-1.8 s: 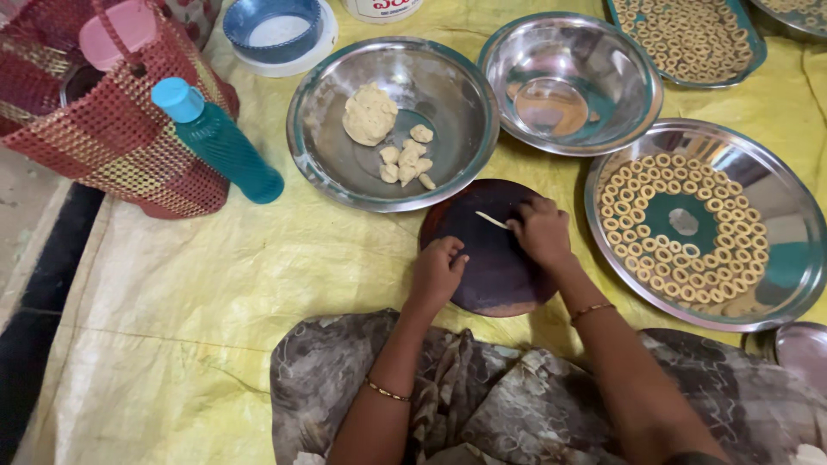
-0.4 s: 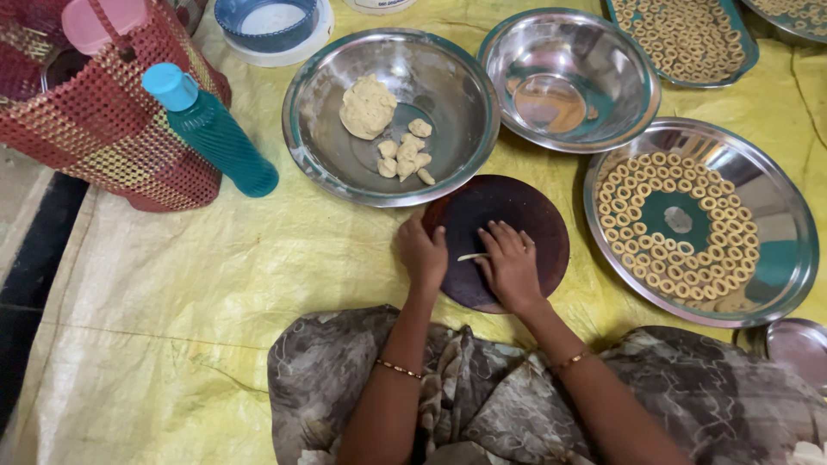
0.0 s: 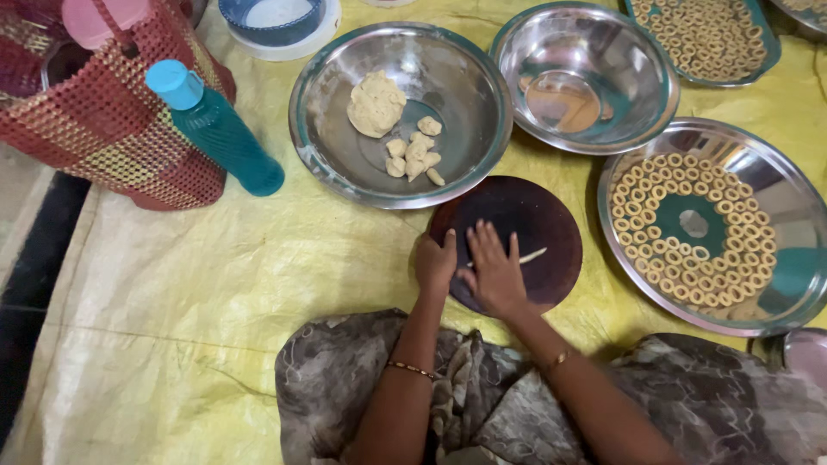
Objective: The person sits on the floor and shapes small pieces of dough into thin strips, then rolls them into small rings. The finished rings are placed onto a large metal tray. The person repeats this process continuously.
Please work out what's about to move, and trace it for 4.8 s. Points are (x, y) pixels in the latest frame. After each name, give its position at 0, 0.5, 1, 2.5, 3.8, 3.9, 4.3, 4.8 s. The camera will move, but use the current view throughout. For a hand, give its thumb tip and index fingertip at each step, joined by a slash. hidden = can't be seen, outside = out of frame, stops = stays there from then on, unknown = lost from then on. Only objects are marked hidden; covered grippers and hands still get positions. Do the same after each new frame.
thin dough strip: (525, 258) (518, 255) (504, 276) (503, 260) (505, 269) (508, 278) (508, 269) (508, 271)
right hand: (458, 271)/(472, 230) (457, 256)/(470, 219) (446, 330)/(458, 284) (472, 298)/(489, 257) (495, 309)/(525, 267) (491, 319)/(523, 279) (491, 298)/(520, 259) (497, 311)/(525, 271)

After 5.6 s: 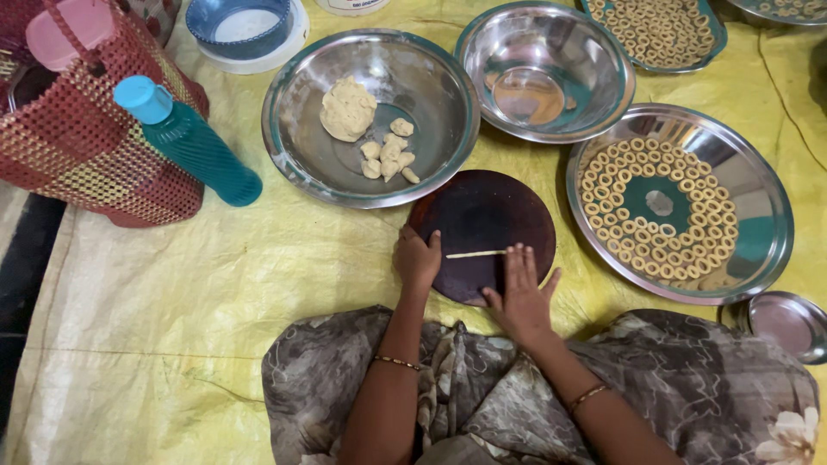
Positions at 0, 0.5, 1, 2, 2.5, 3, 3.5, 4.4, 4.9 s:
left hand: (438, 233)/(405, 226) (437, 233)/(403, 224) (436, 232)/(403, 225) (437, 234)/(403, 224) (435, 232)/(403, 222) (434, 232)/(404, 223) (432, 229)/(404, 224) (421, 222)/(405, 223) (416, 218)/(398, 216)
right hand: (484, 288)/(513, 248) (468, 277)/(482, 236) (465, 297)/(481, 255) (464, 301)/(476, 258) (464, 284)/(479, 242) (452, 298)/(472, 256) (451, 280)/(467, 239) (446, 301)/(458, 257) (426, 284)/(432, 241)

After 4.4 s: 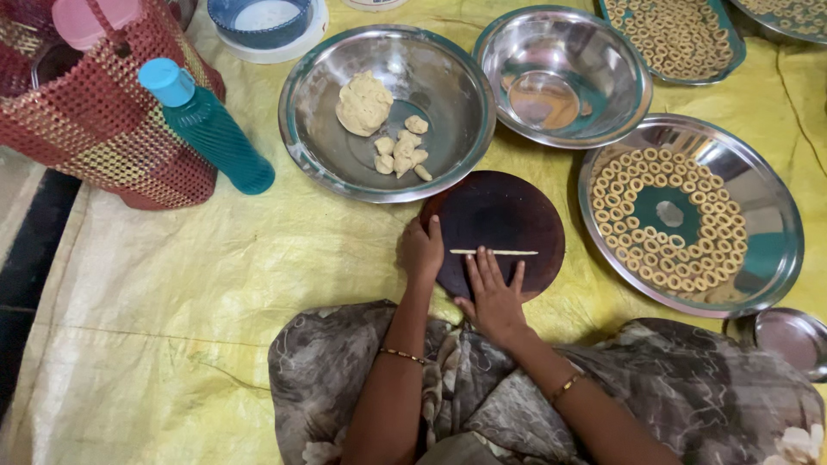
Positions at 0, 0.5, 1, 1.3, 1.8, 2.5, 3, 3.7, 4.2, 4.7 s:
right hand: (456, 299)/(471, 255) (437, 280)/(445, 238) (434, 308)/(444, 264) (433, 274)/(440, 234) (440, 302)/(456, 258) (448, 297)/(465, 253) (456, 301)/(475, 258) (472, 292)/(497, 252) (488, 305)/(514, 264) (483, 287)/(500, 246)

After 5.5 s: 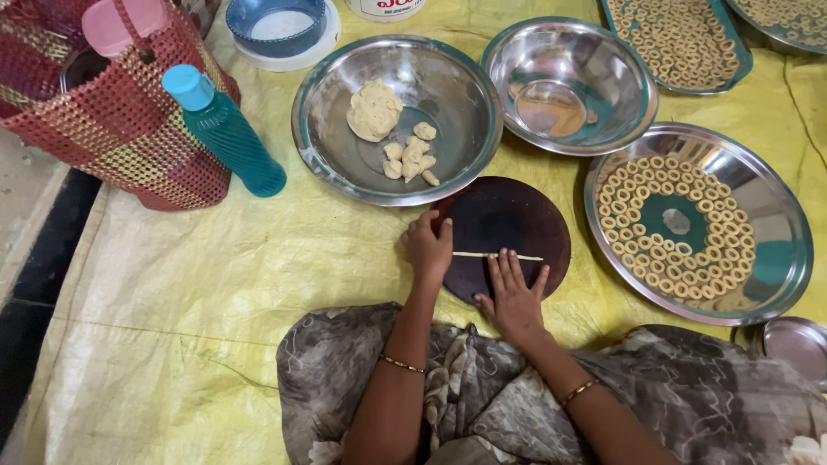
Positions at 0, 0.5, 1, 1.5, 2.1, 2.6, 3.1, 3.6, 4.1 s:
thin dough strip: (498, 256) (505, 261) (533, 270) (552, 260) (554, 239) (569, 248) (575, 238) (577, 248) (556, 258)
left hand: (449, 223)/(436, 213) (470, 240)/(456, 226) (500, 269)/(497, 254) (509, 270)/(502, 265) (507, 247)/(509, 254) (520, 254)/(525, 263) (525, 254)/(528, 255) (524, 260)/(527, 264) (512, 255)/(514, 261)
right hand: (476, 296)/(493, 255) (488, 298)/(495, 261) (541, 280)/(542, 264) (544, 268)/(548, 262) (536, 263)/(532, 256) (545, 256)/(551, 242) (538, 261)/(545, 246) (532, 267)/(544, 248) (537, 264)/(535, 248)

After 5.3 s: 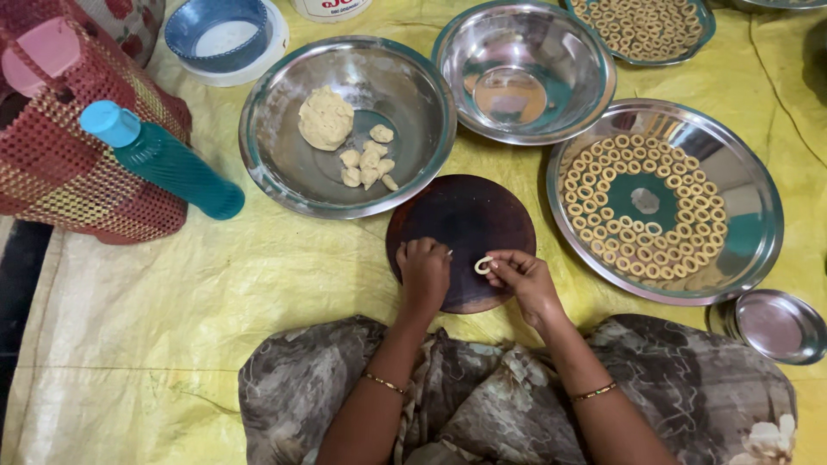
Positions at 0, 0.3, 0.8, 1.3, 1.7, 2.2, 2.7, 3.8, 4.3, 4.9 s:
thin dough strip: (448, 253) (430, 262) stops
small dough ring: (483, 266) (480, 270) (475, 273) (476, 281) (475, 287) (478, 281) (473, 260) (467, 266) (467, 265) (488, 254)
left hand: (449, 256)/(447, 249) (475, 269)/(474, 263) (472, 273)/(471, 274) (473, 277)/(474, 277) (478, 284)/(473, 281) (477, 281)/(475, 283) (460, 258)/(467, 261) (459, 258)/(463, 265) (455, 254)/(464, 265) (469, 266)/(462, 248)
right hand: (495, 263)/(489, 257) (488, 267)/(481, 260) (483, 272)/(478, 265) (483, 277)/(479, 265) (484, 280)/(483, 259) (489, 270)/(487, 251) (489, 265)/(486, 251) (486, 266)/(484, 254) (479, 263)/(474, 254) (497, 254)/(497, 250)

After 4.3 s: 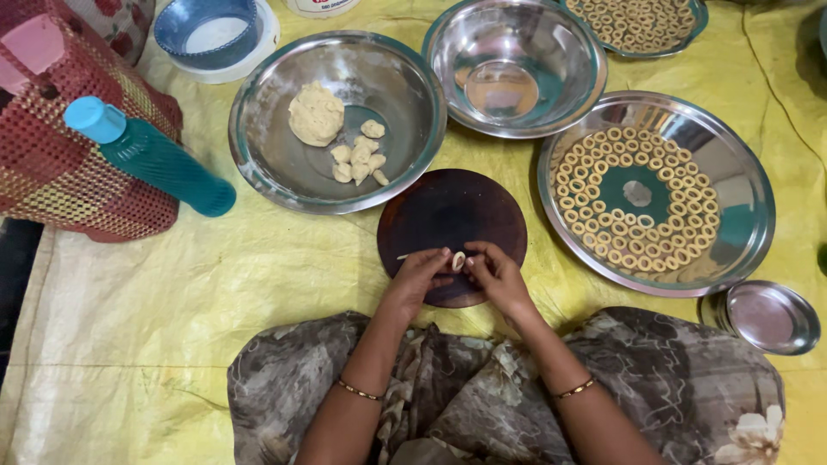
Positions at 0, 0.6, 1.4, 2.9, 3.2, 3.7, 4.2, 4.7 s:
thin dough strip: (403, 257) (403, 257) (451, 215) (483, 201) (448, 231) (415, 267) (400, 278) (399, 263)
small dough ring: (459, 261) (480, 250) (666, 215) hidden hidden hidden hidden hidden
left hand: (446, 249)/(456, 260) (461, 262)/(454, 244) (452, 267)/(448, 253) (424, 240)/(426, 236) (410, 245)/(404, 235) (396, 259)/(397, 254) (411, 258)/(409, 253) (413, 242)/(413, 238)
right hand: (471, 259)/(466, 249) (489, 249)/(489, 245) (666, 212)/(675, 206) (675, 214)/(669, 203) (643, 185)/(647, 170) (507, 223)/(505, 208) (436, 268)/(439, 259) (435, 260)/(435, 249)

